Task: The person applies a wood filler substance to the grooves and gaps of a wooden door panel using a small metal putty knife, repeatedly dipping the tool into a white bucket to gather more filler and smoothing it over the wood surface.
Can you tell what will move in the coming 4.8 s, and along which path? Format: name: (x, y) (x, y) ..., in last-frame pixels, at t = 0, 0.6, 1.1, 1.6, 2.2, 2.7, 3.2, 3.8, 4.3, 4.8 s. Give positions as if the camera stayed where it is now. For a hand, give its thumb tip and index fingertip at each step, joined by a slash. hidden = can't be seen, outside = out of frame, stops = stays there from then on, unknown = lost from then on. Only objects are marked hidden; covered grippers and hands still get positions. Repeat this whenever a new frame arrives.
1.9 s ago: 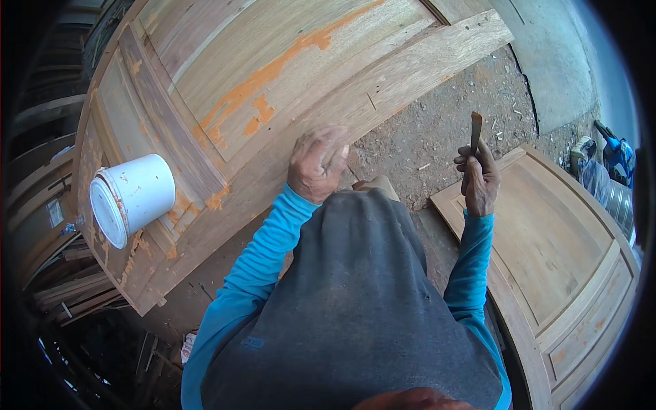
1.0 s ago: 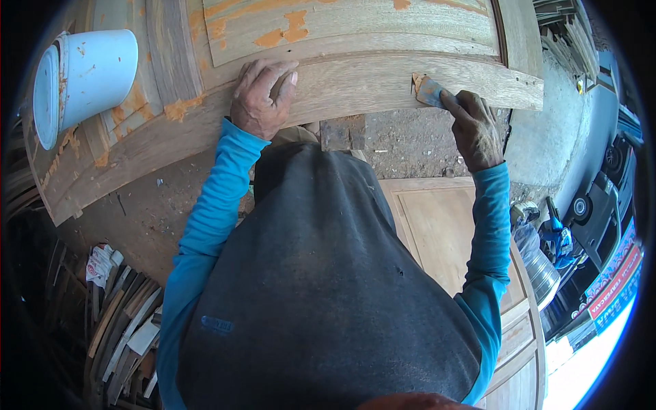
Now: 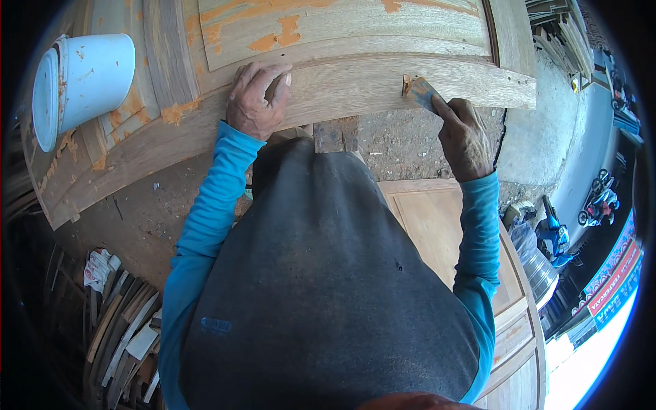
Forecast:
small metal putty knife: (430, 99) (436, 113) (432, 144) (450, 126) (424, 113) (413, 107) (407, 110) (404, 107) (410, 108) (409, 103)
right hand: (452, 124)/(439, 99) (448, 133)/(439, 110) (431, 161)/(437, 140) (449, 142)/(447, 134) (429, 132)/(428, 119) (423, 133)/(413, 108) (412, 128)/(410, 103) stops

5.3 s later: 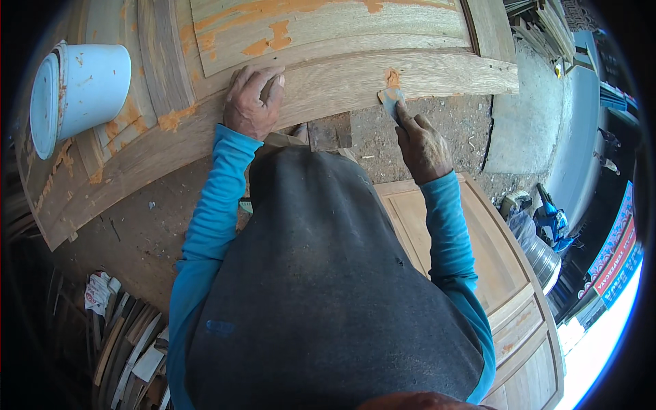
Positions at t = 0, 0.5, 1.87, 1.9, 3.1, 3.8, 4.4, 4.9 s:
small metal putty knife: (397, 109) (394, 77) (386, 103) (388, 104) (412, 122) (395, 112) (456, 139) (429, 108)
left hand: (280, 79)/(279, 67) (267, 78)/(268, 67) (263, 79)/(263, 69) (263, 79)/(263, 69) (270, 83)/(274, 73) stops
right hand: (400, 129)/(398, 104) (400, 106)/(398, 94) (390, 115)/(391, 114) (392, 116)/(392, 116) (408, 129)/(411, 132) (403, 121)/(407, 119) (453, 144)/(450, 147) (431, 125)/(434, 107)

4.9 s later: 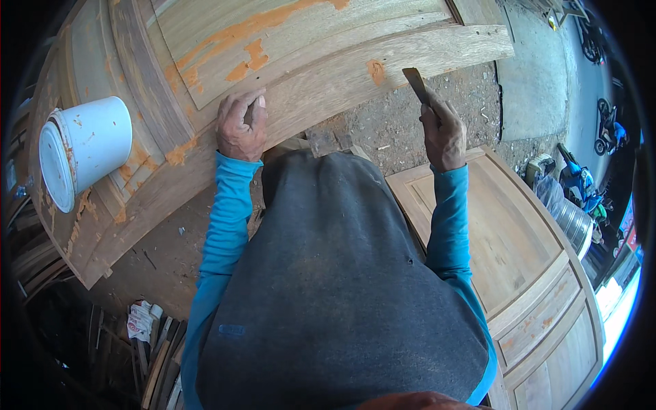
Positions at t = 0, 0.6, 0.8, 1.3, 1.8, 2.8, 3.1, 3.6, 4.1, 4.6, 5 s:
small metal putty knife: (421, 91) (395, 87) (388, 84) (409, 66) (406, 80) (409, 75) (412, 78) (396, 78) (394, 79) (390, 80) (391, 68)
right hand: (428, 108)/(427, 89) (406, 112)/(398, 87) (409, 99)/(391, 79) (437, 81)/(407, 68) (434, 90)/(407, 77) (410, 89)/(413, 60) (416, 91)/(417, 71) (408, 103)/(396, 75) (405, 93)/(398, 74) (400, 99)/(395, 78) (404, 88)/(399, 69)

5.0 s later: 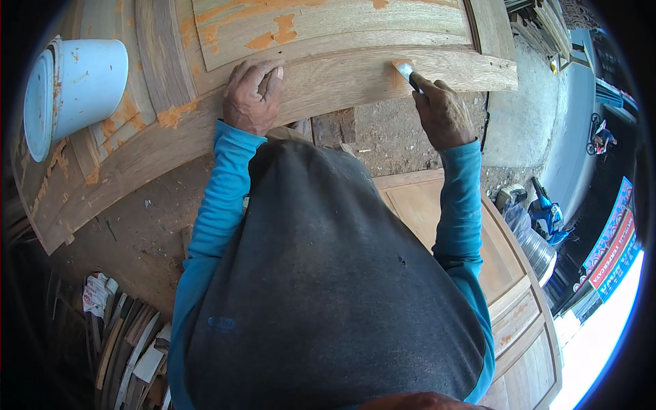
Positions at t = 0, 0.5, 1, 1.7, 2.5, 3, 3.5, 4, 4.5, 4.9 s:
small metal putty knife: (410, 76) (404, 88) (407, 98) (374, 142) (412, 112) (411, 136) (368, 111) (212, 97) (49, 81) (56, 85)
left hand: (279, 71)/(278, 61) (278, 72)/(278, 63) (276, 71)/(276, 62) (279, 73)/(279, 62) (275, 77)/(278, 67) (203, 112)/(205, 102) (66, 117)/(31, 117) (54, 128)/(32, 108) unknown
right hand: (418, 97)/(416, 78) (408, 109)/(409, 86) (414, 111)/(413, 91) (381, 148)/(386, 131) (412, 124)/(408, 128) (417, 146)/(415, 146) (368, 137)/(375, 114) (220, 123)/(222, 99) (57, 75)/(51, 71) (91, 69)/(94, 67)

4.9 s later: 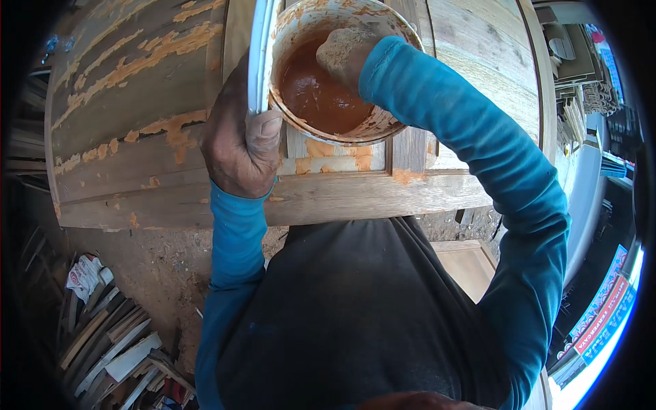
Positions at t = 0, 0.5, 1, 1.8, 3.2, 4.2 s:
small metal putty knife: (366, 69) (345, 77) (328, 86) (422, 135) (505, 194) (510, 194)
round white bucket lid: (260, 49) (260, 58) (261, 58) (346, 39) (335, 53) (335, 53)
left hand: (276, 119)/(254, 55) (274, 124)/(253, 60) (297, 106)/(264, 58) (351, 87)/(361, 42) (361, 170)/(366, 158) (363, 170)/(368, 159)
right hand: (344, 75)/(334, 70) (333, 84)/(329, 85) (350, 92)/(344, 88) (428, 162)/(412, 162) (503, 207)/(503, 200) (510, 205)/(510, 196)

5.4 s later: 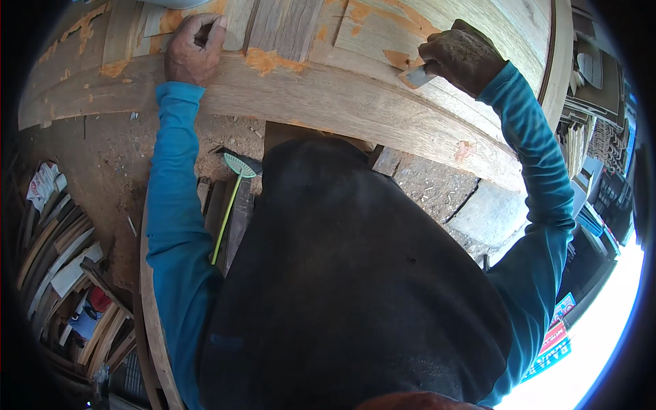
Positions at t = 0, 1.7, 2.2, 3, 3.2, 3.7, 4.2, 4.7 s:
small metal putty knife: (422, 74) (359, 145) (364, 145) (359, 155) (366, 173) (393, 163) (379, 159) (405, 117)
left hand: (223, 21)/(217, 20) (231, 35)/(228, 25) (236, 37)/(235, 28) (234, 40)/(233, 32) (235, 38)/(234, 30) (236, 41)/(234, 34) stops
right hand: (429, 66)/(430, 58) (344, 154)/(369, 140) (342, 149)/(370, 140) (357, 161)/(343, 158) (357, 181)/(350, 175) (388, 173)/(387, 169) (373, 171)/(372, 170) (400, 135)/(407, 124)

